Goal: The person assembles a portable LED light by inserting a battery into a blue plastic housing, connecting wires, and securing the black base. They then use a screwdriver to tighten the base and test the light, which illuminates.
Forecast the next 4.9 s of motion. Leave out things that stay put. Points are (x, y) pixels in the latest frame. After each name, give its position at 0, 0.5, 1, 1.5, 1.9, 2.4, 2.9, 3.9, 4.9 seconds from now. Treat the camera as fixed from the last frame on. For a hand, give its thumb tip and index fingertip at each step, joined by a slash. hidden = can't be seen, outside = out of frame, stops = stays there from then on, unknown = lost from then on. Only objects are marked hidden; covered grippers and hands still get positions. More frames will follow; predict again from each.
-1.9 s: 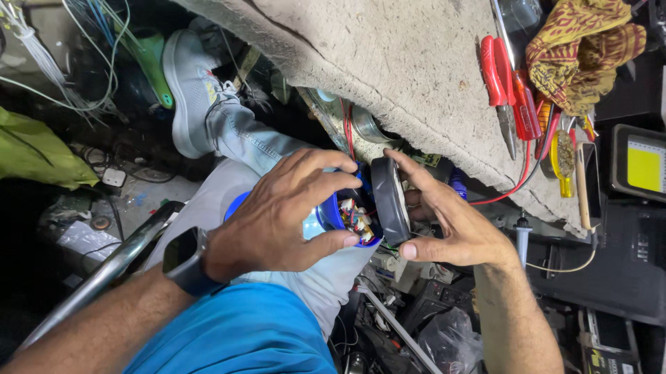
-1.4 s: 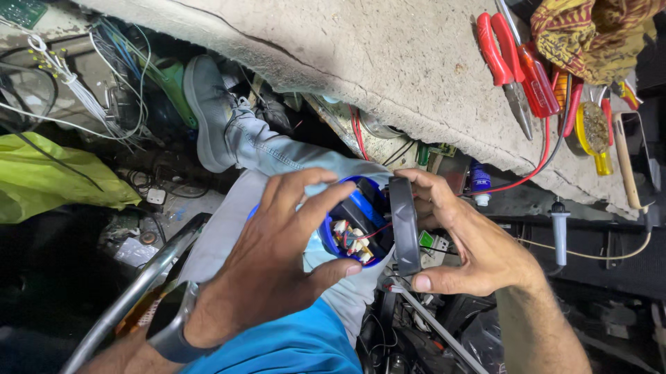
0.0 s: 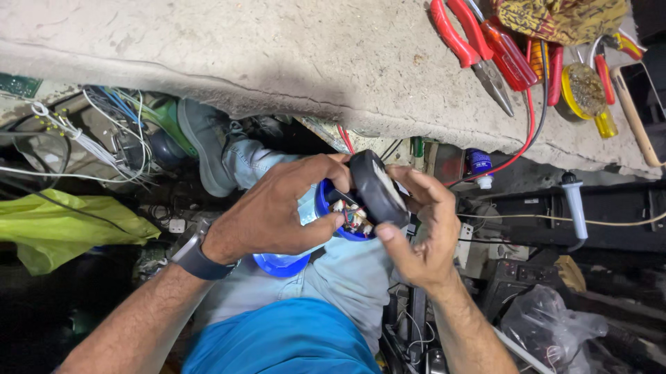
blue LED lantern body with clear tube: (317, 213) (330, 216) (329, 220) (332, 219) (324, 221) (326, 220) (320, 217) (314, 192) (314, 192)
round black lantern base cover: (379, 190) (389, 173) (378, 157) (372, 163) (377, 154) (375, 148) (369, 151) (365, 149) (364, 142)
left hand: (334, 221)/(342, 194) (335, 213)/(343, 201) (340, 219)/(350, 209) (343, 226)/(339, 214) (336, 230)/(338, 218) (331, 238)/(337, 224) (325, 229)/(333, 217) (326, 205)/(339, 149) (331, 206)/(341, 142)
right hand: (379, 223)/(412, 172) (383, 203)/(407, 207) (350, 222)/(357, 208) (352, 221)/(358, 210) (350, 212)/(371, 181) (345, 224)/(367, 163) (354, 235)/(358, 172) (358, 205)/(372, 198) (355, 220)/(350, 209)

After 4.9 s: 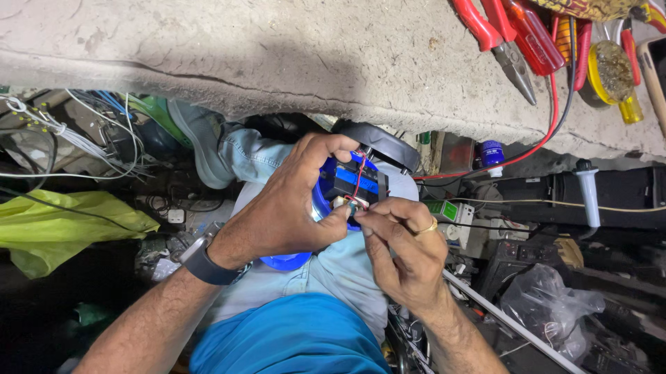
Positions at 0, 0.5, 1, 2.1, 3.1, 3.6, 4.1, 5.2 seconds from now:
blue LED lantern body with clear tube: (326, 199) (322, 198) (317, 198) (322, 218) (326, 214) (332, 213) (338, 217) (326, 249)
round black lantern base cover: (378, 145) (371, 145) (370, 143) (352, 158) (355, 158) (355, 157) (370, 175) (415, 234)
left hand: (343, 213)/(353, 146) (336, 212)/(343, 146) (332, 213)/(339, 153) (333, 193)/(337, 168) (347, 192)/(345, 163) (341, 187)/(342, 163) (359, 219)/(361, 169) (312, 271)/(318, 203)
right hand: (368, 226)/(363, 215) (361, 235)/(357, 222) (360, 241)/(350, 228) (332, 235)/(371, 207) (337, 233)/(378, 206) (336, 245)/(383, 203) (388, 218)/(371, 147) (451, 294)/(397, 172)

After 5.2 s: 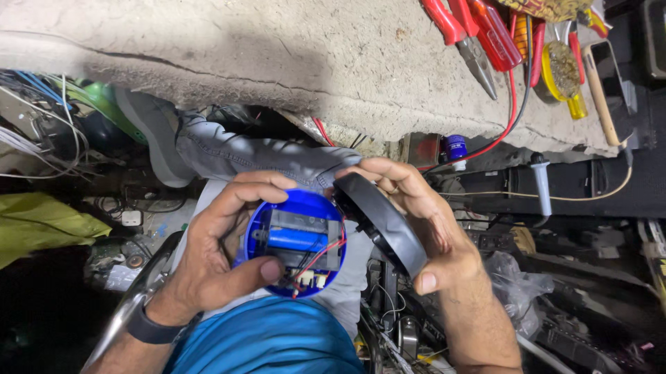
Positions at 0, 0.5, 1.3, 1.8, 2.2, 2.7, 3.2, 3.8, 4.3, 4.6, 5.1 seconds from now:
blue LED lantern body with clear tube: (291, 243) (295, 247) (295, 278) (300, 267) (289, 258) (283, 253) (278, 239) (279, 235) (272, 236) (271, 238) (277, 233)
round black lantern base cover: (381, 224) (380, 235) (393, 284) (385, 260) (391, 250) (389, 240) (396, 227) (372, 220) (362, 224) (359, 228) (354, 214)
left hand: (277, 267)/(283, 196) (276, 276)/(286, 203) (278, 329)/(284, 239) (303, 314)/(307, 226) (313, 296)/(311, 211) (320, 287)/(312, 203) (333, 312)/(320, 187) (352, 285)/(335, 170) (341, 281)/(332, 169) (340, 282)/(335, 169) (342, 274)/(334, 165)
right hand: (417, 282)/(363, 164) (415, 295)/(369, 166) (454, 320)/(371, 222) (431, 319)/(352, 188) (433, 289)/(390, 195) (415, 294)/(382, 186) (409, 279)/(386, 182) (383, 274)/(374, 182) (376, 291)/(359, 177) (369, 290)/(355, 182) (364, 273)/(347, 168)

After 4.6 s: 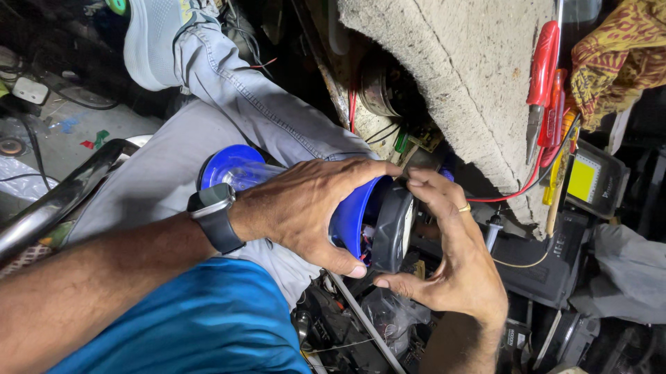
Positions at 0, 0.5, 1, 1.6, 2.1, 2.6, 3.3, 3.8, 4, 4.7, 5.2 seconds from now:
blue LED lantern body with clear tube: (302, 203) (303, 199) (304, 202) (301, 197) (310, 180) (307, 184) (305, 199) (292, 220) (297, 218) (292, 216) (290, 217)
round black lantern base cover: (393, 229) (388, 214) (389, 219) (419, 217) (442, 209) (436, 218) (412, 251) (383, 282) (392, 279) stops
left hand: (359, 272)/(399, 166) (357, 265)/(390, 160) (356, 269)/(396, 170) (362, 263)/(396, 171) (390, 254)/(406, 171) (383, 263)/(411, 170) (375, 249)/(412, 192) (329, 293)/(376, 224) (333, 285)/(387, 219) (329, 280)/(381, 216) (333, 278)/(380, 217)
right hand: (377, 287)/(410, 186) (371, 269)/(403, 169) (377, 274)/(406, 176) (399, 278)/(437, 164) (422, 264)/(457, 165) (414, 272)/(454, 174) (402, 305)/(444, 211) (366, 323)/(408, 240) (367, 338)/(422, 237) (352, 322)/(412, 237) (348, 320)/(402, 235)

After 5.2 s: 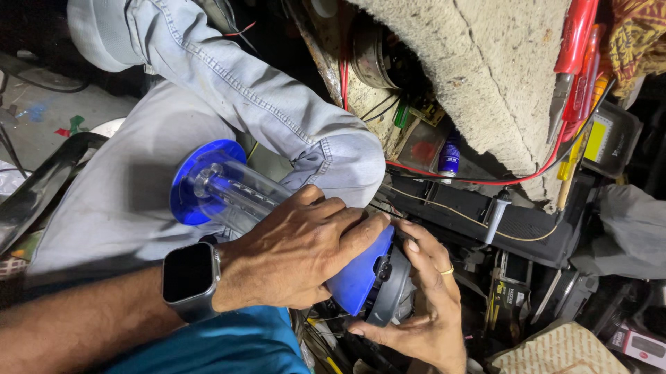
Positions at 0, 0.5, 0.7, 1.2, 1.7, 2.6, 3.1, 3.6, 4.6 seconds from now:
blue LED lantern body with clear tube: (279, 223) (280, 222) (281, 220) (280, 220) (278, 214) (282, 224) (293, 213) (272, 226) (261, 216)
round black lantern base cover: (389, 287) (386, 277) (386, 276) (385, 277) (378, 256) (365, 189) (372, 187) (345, 163) (314, 140)
left hand: (330, 284)/(378, 219) (327, 280)/(377, 211) (326, 281)/(381, 207) (326, 283)/(389, 211) (332, 275)/(377, 187) (358, 247)/(401, 162) (364, 254)/(403, 144) (331, 154)/(364, 117) (291, 118)/(328, 94)
right hand: (347, 328)/(403, 243) (342, 315)/(405, 235) (343, 318)/(403, 233) (346, 315)/(400, 234) (324, 317)/(399, 206) (324, 250)/(381, 160) (320, 205)/(381, 160) (294, 219)/(376, 155) (314, 201)/(343, 151)

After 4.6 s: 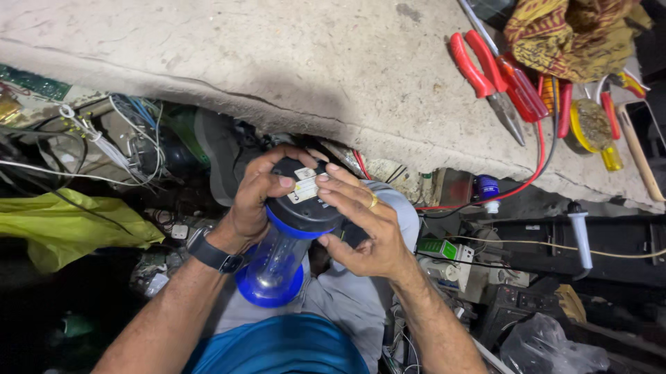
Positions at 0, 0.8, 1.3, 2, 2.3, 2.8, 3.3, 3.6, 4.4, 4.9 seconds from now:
blue LED lantern body with clear tube: (283, 249) (287, 246) (283, 250) (293, 254) (288, 260) (268, 278) (270, 256) (321, 199) (279, 223) (288, 239)
round black lantern base cover: (306, 194) (306, 194) (309, 196) (321, 202) (317, 212) (323, 237) (331, 292) (361, 239) (317, 255) (325, 232)
long screwdriver with translucent red handle: (512, 73) (512, 73) (512, 73) (512, 73) (509, 73) (525, 162) (546, 288) (439, 296) outside (518, 353)
left hand: (285, 185)/(312, 166) (282, 186)/(310, 163) (285, 188)/(311, 165) (302, 202)/(325, 169) (300, 222)/(329, 193) (316, 292)/(336, 225) (320, 363)/(340, 279) (362, 297)/(374, 227) (329, 308)/(325, 245) (341, 283)/(333, 216)
right hand: (323, 236)/(320, 194) (322, 241)/(321, 195) (328, 240)/(322, 193) (426, 198)/(435, 150) (543, 84)/(560, 68) unknown

